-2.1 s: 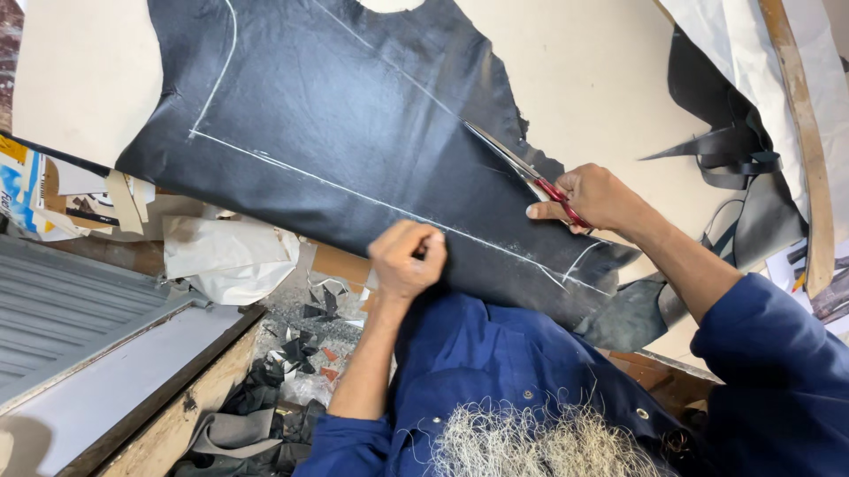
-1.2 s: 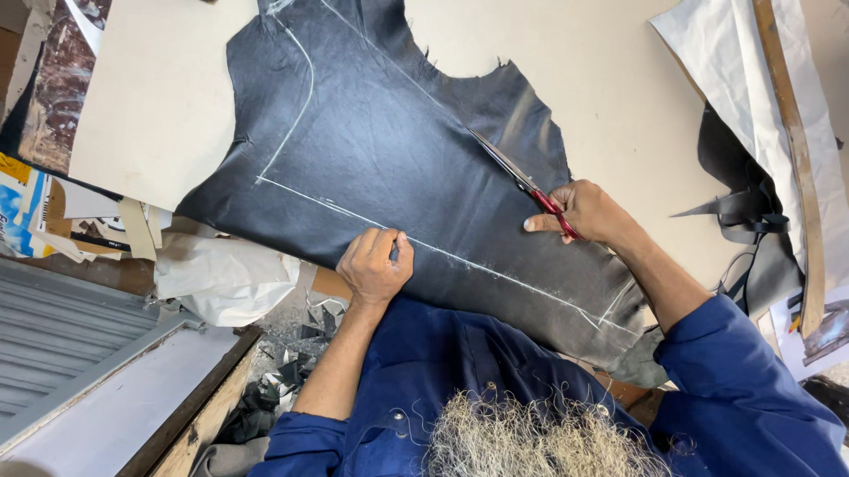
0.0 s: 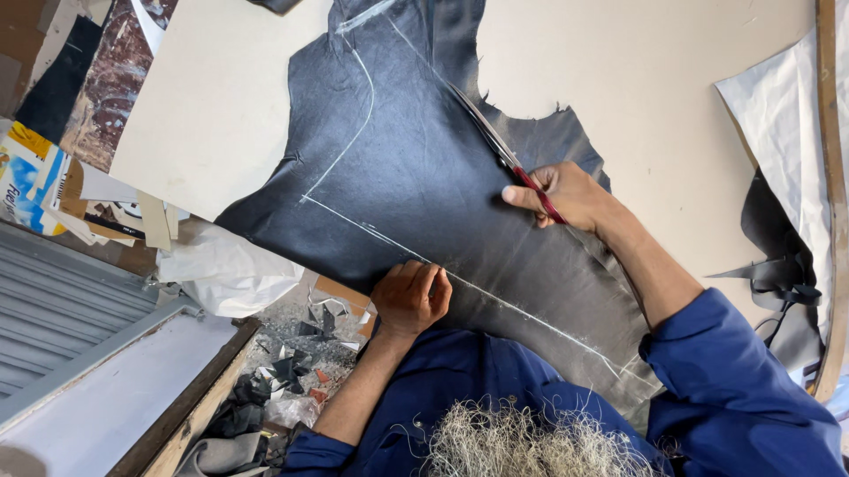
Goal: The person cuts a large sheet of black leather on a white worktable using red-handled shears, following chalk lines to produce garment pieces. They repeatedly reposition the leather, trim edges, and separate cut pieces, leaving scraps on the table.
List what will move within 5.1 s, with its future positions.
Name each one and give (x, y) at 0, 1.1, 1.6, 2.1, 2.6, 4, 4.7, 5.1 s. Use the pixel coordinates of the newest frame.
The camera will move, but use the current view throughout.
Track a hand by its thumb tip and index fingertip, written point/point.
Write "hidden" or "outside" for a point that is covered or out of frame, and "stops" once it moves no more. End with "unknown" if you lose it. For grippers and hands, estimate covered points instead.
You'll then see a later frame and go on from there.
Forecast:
red-handled shears: (512, 164) (453, 103) (441, 89) (410, 43) (730, 253) (690, 346) (714, 295) (714, 295)
large black leather hide: (424, 205) (423, 198) (423, 196) (423, 199) (451, 226) (437, 208) (387, 179) (361, 175)
long jagged black leather offcut: hidden hidden hidden (425, 15) (425, 15) (832, 272) (752, 268) hidden
left hand: (438, 267)/(433, 270) (440, 272)/(434, 272) (440, 274)/(434, 276) (440, 271)/(434, 273) (447, 205)/(445, 183) (638, 277)/(651, 232) (449, 295)/(439, 290) (406, 340)/(404, 331)
right hand: (504, 197)/(536, 212) (444, 139)/(486, 150) (432, 128)/(477, 136) (404, 87)/(442, 99) (671, 277)/(666, 285) (625, 352)/(622, 353) (611, 323)/(621, 301) (581, 151)/(584, 136)

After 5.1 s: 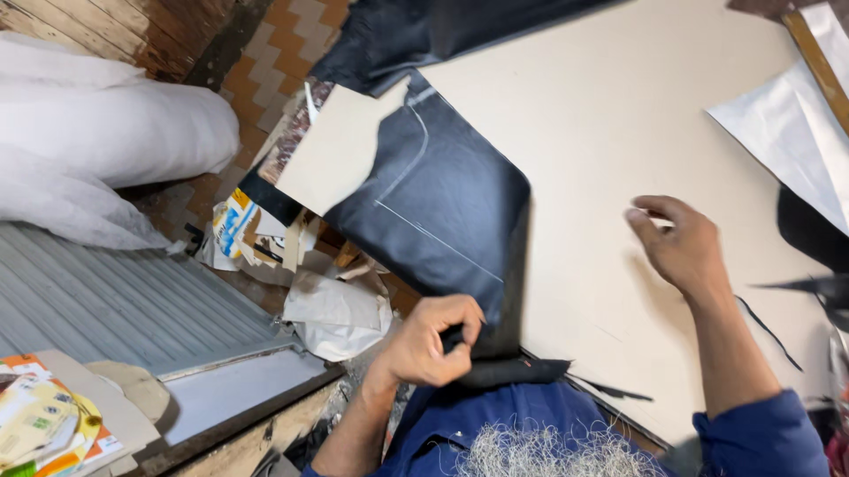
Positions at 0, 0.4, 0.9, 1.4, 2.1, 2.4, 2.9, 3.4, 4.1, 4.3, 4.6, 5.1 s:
red-handled shears: (826, 373) (826, 373) (826, 373) (826, 373) (826, 373) (836, 432) (784, 466) (604, 471) (617, 434) (620, 430) (615, 430) (677, 440)
large black leather hide: (438, 212) (409, 210) (410, 52) (563, 110) (512, 191) (533, 189) (533, 189) (533, 198) (538, 206) (539, 205) (539, 205) (523, 203)
left hand: (465, 348)/(463, 339) (378, 341)/(375, 335) (192, 79)/(156, 65) (360, 127)/(380, 117) (356, 230)/(369, 195) (533, 311)/(528, 252) (583, 371)/(597, 372) (581, 363)/(589, 362) (584, 368)/(593, 367) (583, 368)/(592, 368) (583, 370)/(590, 369) (596, 370)/(608, 360)
right hand: (636, 221)/(643, 212) (451, 137)/(477, 132) (532, 4)/outside outside (705, 422)/(741, 423) outside outside outside (568, 448)/(555, 465) (571, 440)/(557, 458) (564, 439)/(551, 462) outside

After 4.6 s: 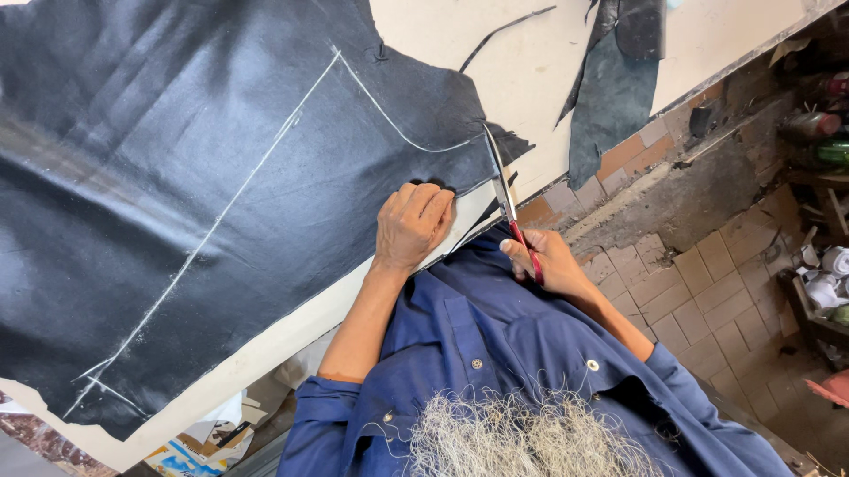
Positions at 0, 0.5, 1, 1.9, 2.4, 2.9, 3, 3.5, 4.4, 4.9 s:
red-handled shears: (511, 216) (541, 164) (516, 110) (500, 143) (490, 185) (449, 194) (446, 196) (421, 185) (381, 137) (385, 20)
large black leather hide: (219, 172) (207, 192) (214, 226) (211, 226) (174, 206) (157, 190) (154, 191) (168, 182) (164, 180) (144, 200)
left hand: (448, 201)/(449, 196) (453, 187)/(448, 171) (446, 197)/(444, 183) (449, 193)/(448, 184) (431, 201)/(425, 195) (417, 204)/(410, 197) (413, 203)/(406, 196) (409, 206)/(404, 197) (414, 219)/(412, 202) (456, 177)/(450, 166)
right hand: (504, 242)/(517, 260) (576, 180)/(589, 190) (552, 127)/(576, 105) (528, 163)/(565, 148) (517, 209)/(550, 208) (473, 217)/(498, 226) (468, 218)/(492, 228) (441, 203)/(461, 219) (414, 159)/(440, 177) (449, 34)/(486, 22)

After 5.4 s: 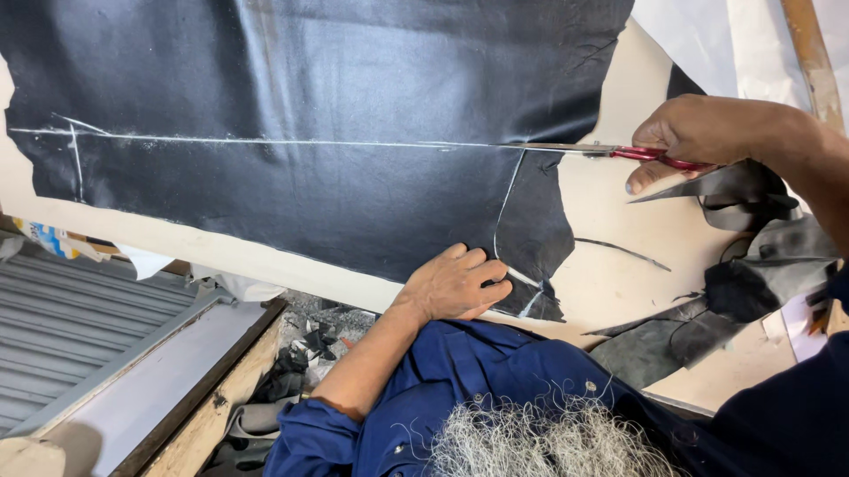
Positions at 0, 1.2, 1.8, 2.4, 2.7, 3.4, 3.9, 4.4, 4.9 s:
red-handled shears: (600, 151) (527, 144) (481, 144) (441, 141) (398, 134) (384, 135) (345, 135) (296, 142) (264, 145)
large black leather hide: (318, 119) (322, 126) (327, 131) (344, 122) (360, 96) (380, 77) (381, 82) (380, 80) (376, 76)
left hand: (494, 298)/(499, 290) (498, 293)/(504, 287) (498, 293)/(506, 285) (503, 291)/(510, 281) (511, 288)/(517, 278) (532, 310)/(545, 280) (531, 321)/(526, 299) (538, 311)/(536, 305) (540, 281)/(558, 278)
right hand: (627, 194)/(665, 175) (546, 196)/(590, 173) (504, 194)/(542, 166) (457, 189)/(498, 159) (415, 178)/(460, 152) (401, 177)/(438, 150) (363, 175)/(397, 149) (312, 183)/(349, 161) (273, 187)/(312, 157)

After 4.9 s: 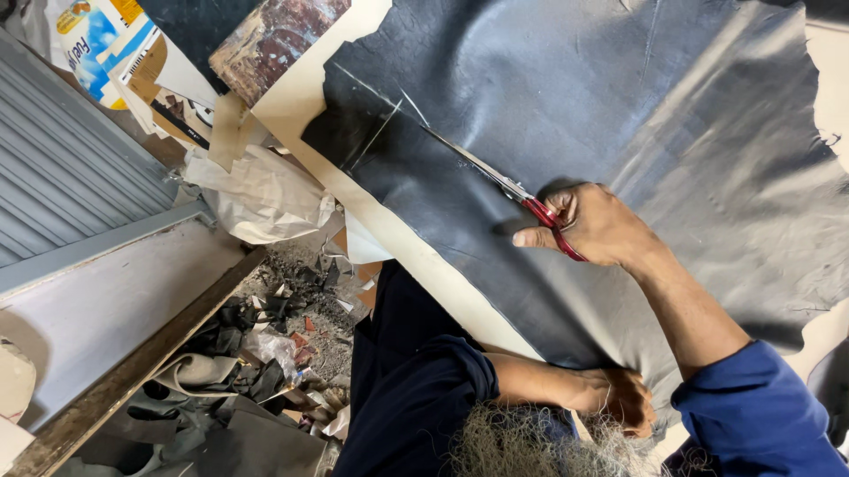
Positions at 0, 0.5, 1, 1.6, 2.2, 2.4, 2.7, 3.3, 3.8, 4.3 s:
red-handled shears: (523, 197) (494, 189) (455, 193) (498, 349) (333, 246) (314, 232) (310, 219) (324, 195) (397, 331) outside
large black leather hide: (584, 166) (580, 160) (590, 159) (621, 206) (549, 219) (538, 221) (536, 221) (548, 225) (613, 250) (654, 224)
left hand: (662, 428)/(671, 430) (672, 440)/(678, 440) (663, 432)/(665, 426) (415, 259)/(415, 250) (355, 181)/(366, 162) (353, 174)/(356, 171) (352, 175)/(353, 172) (351, 169)/(352, 168) (346, 169)/(349, 162) (401, 172)/(436, 117)
right hand: (522, 246)/(553, 232) (489, 242)/(520, 230) (456, 220)/(488, 223) (483, 338)/(503, 339) (339, 261)/(326, 272) (314, 237)/(305, 249) (309, 224)/(301, 240) (334, 197)/(320, 221) (370, 303)/(371, 313) (662, 454)/(683, 466)

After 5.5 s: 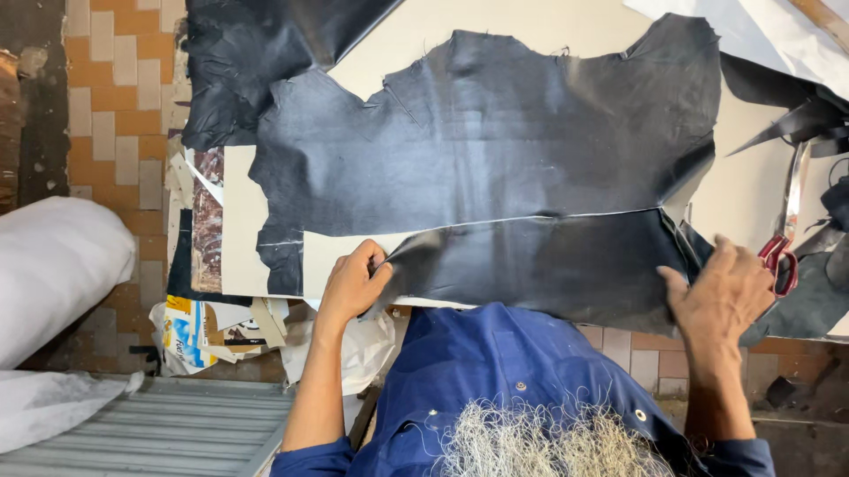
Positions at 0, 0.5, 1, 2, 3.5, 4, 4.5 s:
large black leather hide: (484, 139) (484, 139) (484, 139) (505, 113) (527, 135) stops
tapered black leather garment panel: (531, 265) (534, 183) (551, 136) (526, 182) (538, 215) (504, 209) (500, 209)
left hand: (390, 263)/(379, 263) (431, 227)/(426, 172) (402, 189)/(398, 177) (352, 222)/(326, 192) (416, 232)/(404, 195) (359, 243)/(318, 231) (342, 244)/(311, 234)
right hand: (650, 270)/(705, 241) (549, 170)/(541, 148) unknown

